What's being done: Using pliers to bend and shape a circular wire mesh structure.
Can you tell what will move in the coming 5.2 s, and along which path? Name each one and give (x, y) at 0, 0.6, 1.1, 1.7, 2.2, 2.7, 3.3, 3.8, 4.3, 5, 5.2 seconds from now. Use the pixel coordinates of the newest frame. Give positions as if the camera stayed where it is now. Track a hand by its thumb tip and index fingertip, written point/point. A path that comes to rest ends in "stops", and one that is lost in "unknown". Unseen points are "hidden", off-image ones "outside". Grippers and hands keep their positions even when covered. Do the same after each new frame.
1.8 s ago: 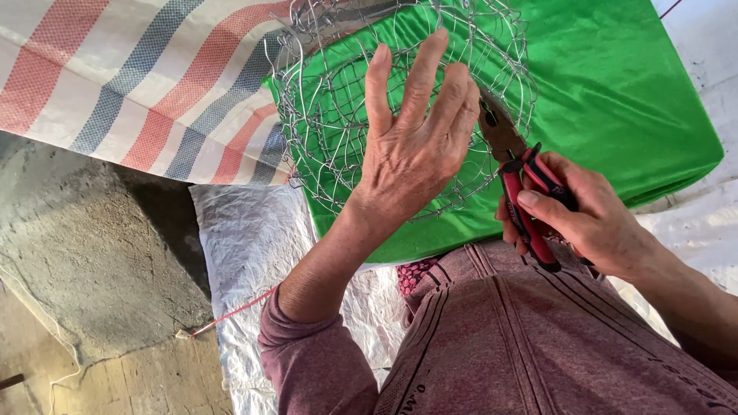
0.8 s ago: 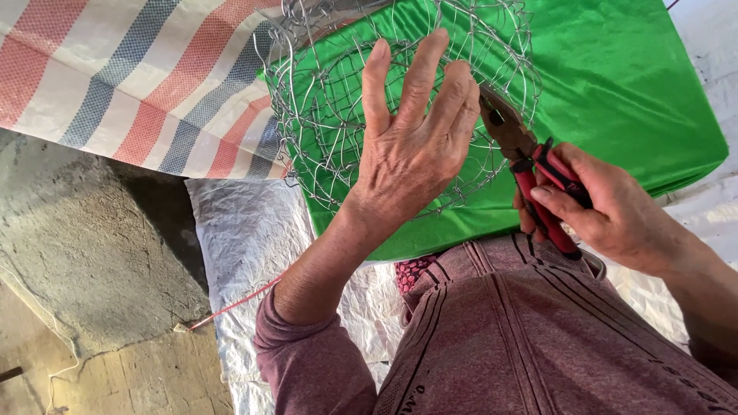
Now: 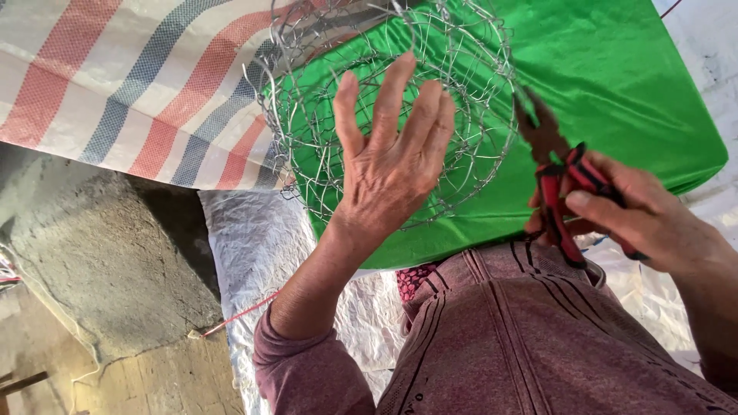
round wire mesh basket: (387, 106) (386, 95) (387, 97) (382, 105) (381, 108) (380, 106) (389, 103) (385, 94) (395, 82) (380, 99) (378, 100)
red and black pliers: (556, 164) (567, 96) (561, 85) (561, 69) (561, 68) (560, 64) (549, 57) (575, 88) (547, 94) (536, 92) (537, 92)
left hand: (427, 99)/(440, 93) (461, 119)/(472, 92) (459, 124)/(467, 104) (473, 131)/(472, 112) (474, 140)/(473, 124) (473, 136)/(474, 122) (472, 132)/(475, 128) (473, 124)/(480, 103) (421, 192)/(395, 169) (433, 198)/(385, 169) (431, 197)/(385, 168)
right hand: (573, 205)/(550, 193) (570, 135)/(569, 123) (583, 112)/(553, 108) (590, 89)/(558, 91) (580, 96)/(565, 101) (579, 94)/(569, 98) (561, 93)/(573, 97) (591, 120)/(567, 109) (558, 126)/(537, 112) (544, 122)/(531, 112) (540, 123)/(530, 112)

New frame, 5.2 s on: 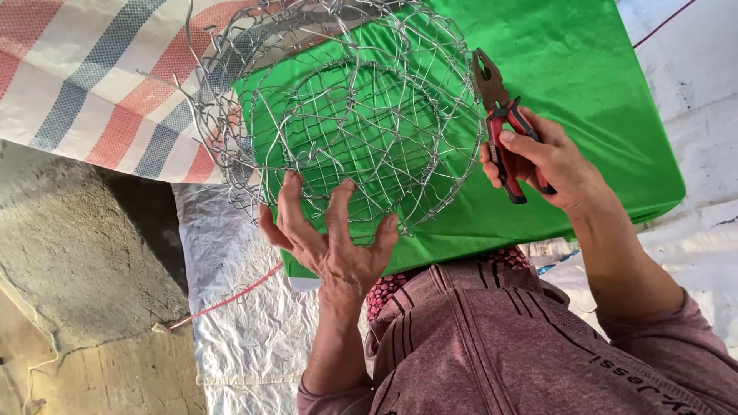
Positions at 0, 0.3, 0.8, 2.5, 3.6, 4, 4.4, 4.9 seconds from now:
round wire mesh basket: (340, 112) (337, 115) (346, 119) (308, 147) (307, 148) (323, 157) stops
red and black pliers: (502, 111) (506, 110) (523, 118) (502, 53) (472, 161) (476, 222) (464, 236) (444, 219)
left hand: (393, 210)/(349, 178) (392, 208)/(350, 177) (406, 207)/(358, 169) (138, 179)/(152, 166) (300, 216)/(287, 199) (355, 252)/(341, 236) (379, 233)/(365, 216) (373, 225)/(364, 221)
right hand: (503, 141)/(494, 129) (504, 137)/(503, 134) (528, 147)/(517, 139) (492, 41)/(484, 36) (462, 190)/(465, 166) (478, 262)/(467, 234) (495, 279)/(468, 241) (478, 257)/(465, 223)

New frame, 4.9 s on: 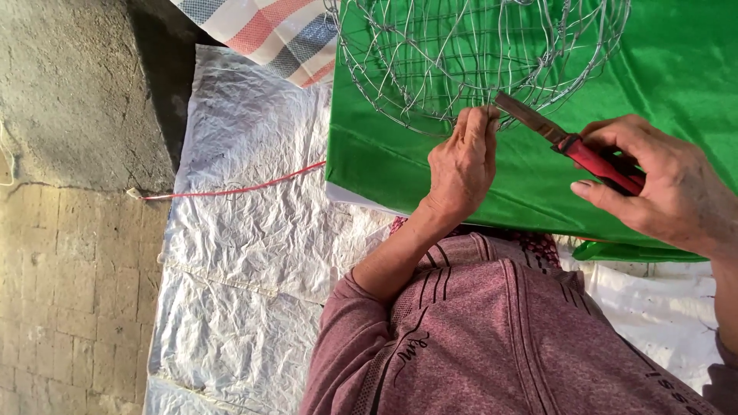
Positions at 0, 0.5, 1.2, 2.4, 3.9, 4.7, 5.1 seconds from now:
round wire mesh basket: (481, 25) (480, 22) (476, 19) (478, 25) (480, 27) (488, 11) (490, 8)
red and black pliers: (567, 143) (561, 134) (565, 126) (566, 136) (558, 132) (553, 141) (560, 136)
left hand: (491, 121)/(490, 109) (490, 122)/(486, 117) (487, 121)/(485, 109) (475, 154)/(462, 116) (484, 130)/(495, 137) (488, 130)/(493, 118) (472, 152)/(464, 122)
right hand: (584, 193)/(592, 153) (582, 179)/(593, 136) (594, 133)/(603, 112) (595, 171)/(583, 120) (573, 140)/(589, 114) (571, 169)/(566, 114) (574, 169)/(567, 115)

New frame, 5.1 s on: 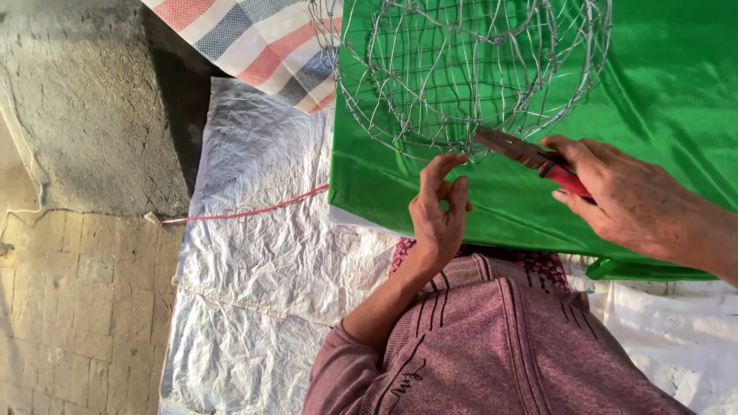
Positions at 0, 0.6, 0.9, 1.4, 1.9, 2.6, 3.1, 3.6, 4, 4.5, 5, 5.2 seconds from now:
red and black pliers: (548, 164) (540, 161) (543, 156) (542, 154) (569, 165) (579, 181) (570, 151) (561, 135) (551, 143) (562, 150) (552, 155) (552, 155)
left hand: (462, 181)/(451, 153) (471, 152)/(492, 160) (473, 150)/(486, 169) (472, 150)/(484, 171) (472, 160)/(483, 143) (479, 190)/(473, 165) (497, 148)/(494, 118) (487, 137)/(489, 125) (483, 137)/(486, 126) (471, 167)/(472, 147) (477, 176)/(457, 135) (491, 163)/(478, 124)
right hand: (563, 195)/(553, 143) (560, 188)/(551, 147) (570, 171)/(561, 140) (572, 156)/(563, 122) (589, 204)/(576, 167) (567, 212)/(557, 191) (578, 187)/(569, 144) (576, 145)/(563, 120) (564, 151)/(559, 129) (563, 177)/(561, 146) (563, 178)/(556, 145) (564, 170)/(565, 143)

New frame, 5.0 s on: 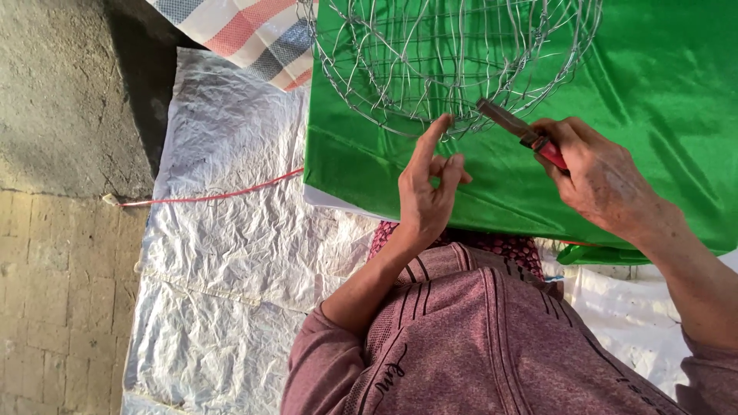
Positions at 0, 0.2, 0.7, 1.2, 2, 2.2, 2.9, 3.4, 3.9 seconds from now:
round wire mesh basket: (452, 30) (453, 30) (452, 11) (459, 19) (450, 22) (451, 23) stops
red and black pliers: (535, 138) (535, 139) (548, 152) (529, 179) (550, 159) (554, 163) (554, 135) (570, 121) (569, 128)
left hand: (460, 159)/(440, 116) (474, 145)/(462, 104) (466, 132)/(476, 116) (465, 134)/(478, 119) (456, 138)/(471, 124) stops
right hand: (545, 162)/(540, 128) (546, 154)/(548, 126) (549, 176)/(542, 159) (526, 215)/(497, 198) (570, 191)/(520, 189) (569, 197)/(522, 193) (567, 167)/(562, 132) (578, 125)/(591, 105) (581, 135)/(585, 109)

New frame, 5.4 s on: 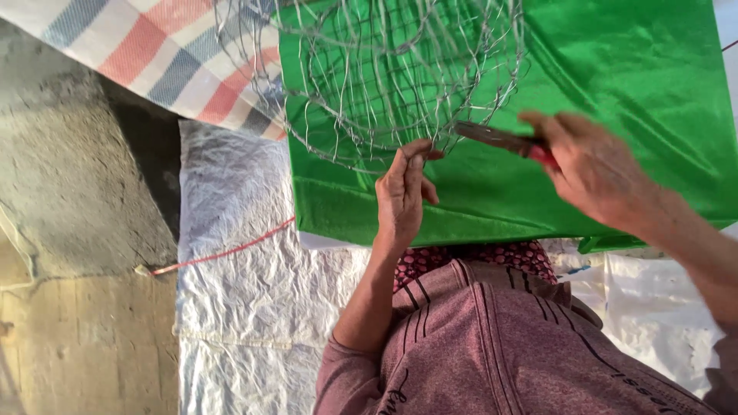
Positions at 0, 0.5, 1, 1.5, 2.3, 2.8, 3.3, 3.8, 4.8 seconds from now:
round wire mesh basket: (383, 60) (377, 49) (372, 46) (374, 45) (390, 37) (421, 22) (405, 41) (396, 54) (392, 52)
red and black pliers: (528, 146) (525, 155) (526, 149) (534, 147) (541, 146) (533, 134) (525, 126) (534, 125) (539, 119)
left hand: (416, 159)/(429, 143) (420, 161)/(434, 145) (424, 164)/(434, 144) (425, 164)/(436, 144) (418, 204)/(412, 176) outside outside (495, 7)/(492, 12) (492, 8)/(494, 17)
right hand: (538, 153)/(527, 122) (513, 185)/(492, 179) (515, 183)/(493, 173) (523, 181)/(501, 168) (533, 179)/(504, 167) (527, 167)/(497, 157) (521, 168)/(500, 156) (525, 159)/(509, 148) (530, 152)/(502, 145)

